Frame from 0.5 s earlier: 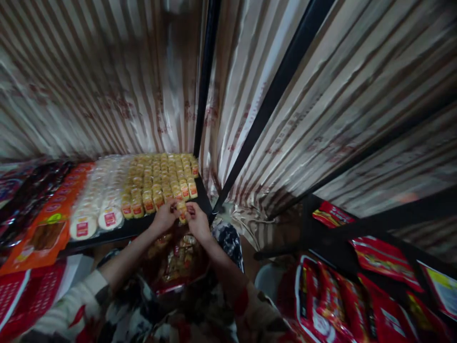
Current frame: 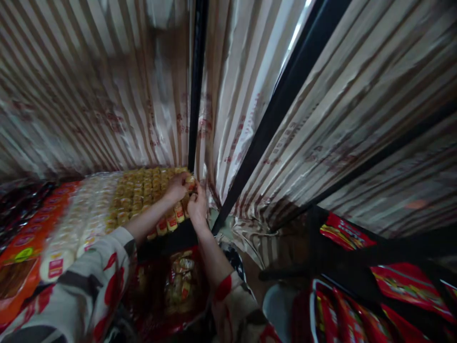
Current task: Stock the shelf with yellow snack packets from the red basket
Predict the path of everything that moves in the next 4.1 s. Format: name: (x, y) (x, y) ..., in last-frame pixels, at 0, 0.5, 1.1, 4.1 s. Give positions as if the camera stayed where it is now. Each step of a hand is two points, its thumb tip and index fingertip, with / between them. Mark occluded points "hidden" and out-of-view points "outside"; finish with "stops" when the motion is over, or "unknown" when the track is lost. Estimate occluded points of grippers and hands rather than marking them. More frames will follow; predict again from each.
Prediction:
left hand: (189, 184)/(191, 178) (192, 187)/(193, 182) (192, 185)/(193, 182) (167, 285)/(168, 274)
right hand: (195, 196)/(196, 180) (197, 195)/(196, 185) (194, 194)/(190, 190) (179, 265)/(178, 266)

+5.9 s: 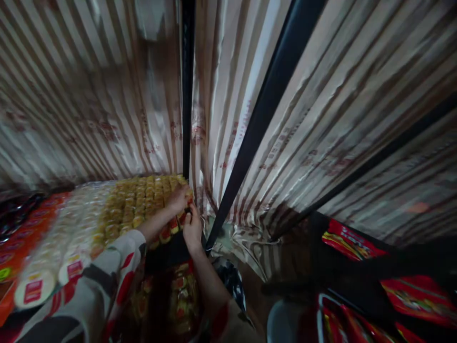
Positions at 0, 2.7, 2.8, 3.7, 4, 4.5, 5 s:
yellow snack packet: hidden (155, 301) (155, 301) (162, 269) (171, 233) (190, 200) (188, 199)
left hand: (188, 197)/(191, 189) (157, 298)/(158, 301) (154, 299)/(156, 303) (158, 259)/(157, 266) (173, 232)/(172, 222) (190, 199)/(193, 193) (189, 205)/(191, 201)
right hand: (190, 215)/(189, 204) (164, 300)/(156, 295) (164, 300)/(157, 293) (162, 278)/(165, 259) (173, 247)/(178, 228) (188, 219)/(194, 202) (190, 222)/(190, 208)

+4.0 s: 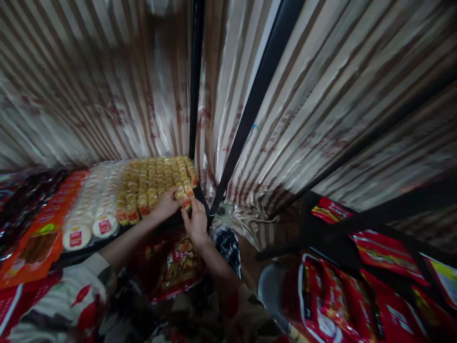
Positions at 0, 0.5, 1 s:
yellow snack packet: (183, 199) (197, 175) (195, 176)
left hand: (185, 198)/(183, 191) (198, 175)/(199, 170) (196, 180)/(197, 178)
right hand: (185, 209)/(188, 196) (196, 191)/(201, 178) (197, 195)/(196, 184)

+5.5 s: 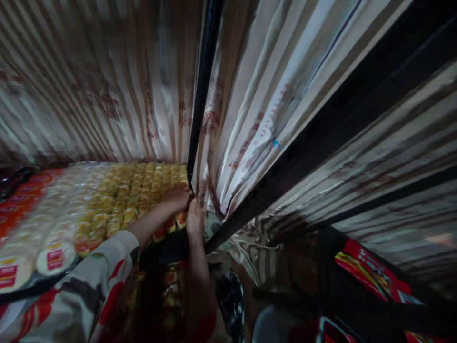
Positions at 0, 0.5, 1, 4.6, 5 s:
yellow snack packet: (191, 196) (189, 198) (188, 200) (184, 208) (184, 208)
yellow snack packet: hidden hidden hidden (154, 284) (172, 255)
right hand: (195, 198)/(192, 195) (192, 204)/(189, 199) (189, 212)/(190, 205) (157, 290)/(158, 274) (177, 263)/(178, 243)

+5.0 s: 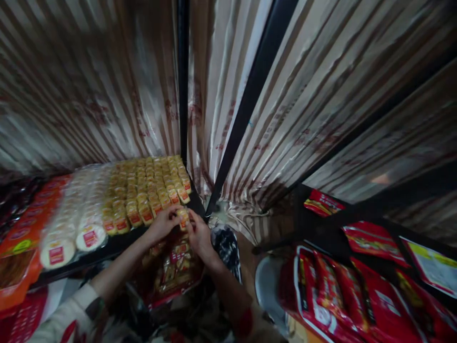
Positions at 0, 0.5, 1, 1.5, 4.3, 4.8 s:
yellow snack packet: (183, 218) (185, 187) (188, 190) stops
left hand: (183, 217)/(184, 208) (181, 181)/(181, 174) (186, 186)/(186, 182) (187, 186)/(187, 181) (166, 252)/(166, 248) (169, 248)/(170, 242)
right hand: (187, 223)/(186, 211) (186, 212)/(187, 197) (184, 211)/(186, 198) (191, 204)/(190, 190) (174, 250)/(171, 250) (177, 253)/(174, 249)

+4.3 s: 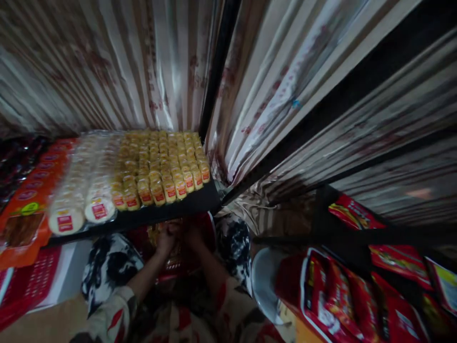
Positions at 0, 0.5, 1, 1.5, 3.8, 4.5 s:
yellow snack packet: (174, 228) (180, 229) (193, 197) (194, 189) (191, 190) (191, 190)
yellow snack packet: hidden hidden hidden hidden (176, 236) (186, 228)
left hand: (174, 232)/(174, 229) (180, 233)/(181, 227) (193, 202)/(195, 194) (190, 195)/(193, 180) (173, 248)/(175, 241) (181, 235)/(177, 229)
right hand: (181, 232)/(178, 231) (186, 237)/(184, 233) (196, 212)/(198, 200) (195, 198)/(197, 189) unknown

